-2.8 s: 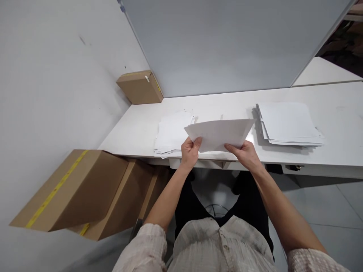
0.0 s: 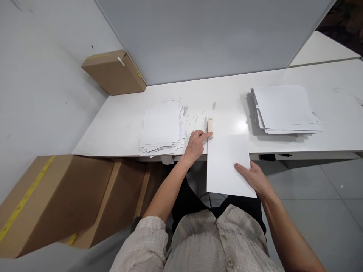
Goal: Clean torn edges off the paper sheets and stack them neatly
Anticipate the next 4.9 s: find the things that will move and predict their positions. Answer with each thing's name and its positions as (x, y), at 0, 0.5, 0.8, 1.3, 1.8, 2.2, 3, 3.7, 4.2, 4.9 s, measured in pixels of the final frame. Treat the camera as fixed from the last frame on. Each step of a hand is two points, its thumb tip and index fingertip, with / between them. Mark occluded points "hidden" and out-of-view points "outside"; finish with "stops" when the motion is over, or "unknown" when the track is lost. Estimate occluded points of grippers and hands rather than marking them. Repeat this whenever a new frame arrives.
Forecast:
white paper sheets: (229, 165) (246, 172) (309, 105) (284, 108) stops
white paper sheet: (161, 125) (161, 125) (161, 125) (161, 125) (160, 124) (158, 124) (191, 173) (198, 182) (199, 175) (196, 179)
white paper sheet: hidden hidden hidden hidden hidden hidden (156, 129) (158, 124) (189, 168) (195, 178)
left hand: (199, 139)/(211, 134) (198, 139)/(208, 127) (198, 137)/(203, 125) (194, 140)/(199, 133) (170, 143)/(170, 139) (167, 139)/(169, 141) (192, 177)/(192, 175) (153, 133)/(157, 136) (194, 190)/(200, 187) (176, 169)/(180, 168)
right hand: (235, 164)/(234, 161) (255, 170)/(254, 165) (314, 116)/(319, 115) (279, 123)/(281, 117) (210, 176)/(207, 173) (208, 179)/(205, 177) (200, 172)/(198, 174) (208, 177)/(204, 179) (209, 165)/(201, 168) (206, 180)/(201, 175)

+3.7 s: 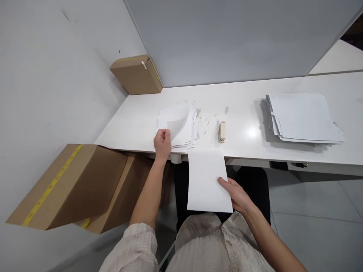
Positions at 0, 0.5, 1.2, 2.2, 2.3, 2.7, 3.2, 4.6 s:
white paper sheet: (208, 181) (209, 175) (206, 178) (219, 136) (221, 136) (229, 166) (242, 174) (240, 166)
white paper sheet: (175, 122) (202, 166) (207, 176) (219, 136) (222, 136) (229, 166) (242, 174) (240, 166)
left hand: (169, 131)/(171, 134) (204, 188)/(210, 186) (188, 166)/(191, 166) (200, 134)/(201, 136) (200, 135)/(201, 139) (212, 154)/(212, 157) (209, 146)/(212, 140) (212, 139)/(224, 135)
right hand: (218, 178)/(213, 180) (219, 166)/(211, 168) (216, 180)/(211, 175) (230, 143)/(228, 139) (232, 145)/(229, 140) (239, 170)/(235, 168) (250, 175)/(247, 174) (250, 167)/(247, 167)

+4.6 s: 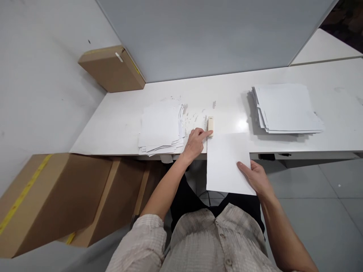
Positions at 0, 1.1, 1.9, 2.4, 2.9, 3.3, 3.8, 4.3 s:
white paper sheet: (229, 162) (284, 109) stops
white paper sheet: (160, 125) (160, 125) (160, 123) (160, 123) (195, 167) (199, 175) stops
white paper sheet: hidden hidden hidden hidden (157, 125) (157, 125) (155, 128) (192, 170)
left hand: (200, 137)/(212, 132) (199, 138)/(212, 131) (165, 145)/(166, 140) (164, 138)/(163, 139) (192, 180)/(191, 176) (174, 144)/(171, 136) (138, 135)/(142, 141) (196, 194)/(202, 192)
right hand: (239, 163)/(236, 162) (314, 104)/(321, 100) (206, 170)/(202, 168) (201, 179)/(197, 178) (200, 166)/(197, 166) (207, 174)/(203, 172) (209, 170)/(205, 171) (210, 165)/(202, 167)

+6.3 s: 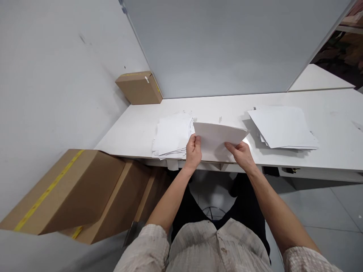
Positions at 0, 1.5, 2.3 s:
white paper sheet: (218, 141) (237, 182) (236, 172)
white paper sheet: (218, 141) (237, 182) (236, 172)
left hand: (200, 136)/(200, 144) (208, 151)/(211, 147) (207, 147)/(218, 142)
right hand: (226, 143)/(223, 139) (245, 178)/(243, 176) (242, 169)/(241, 167)

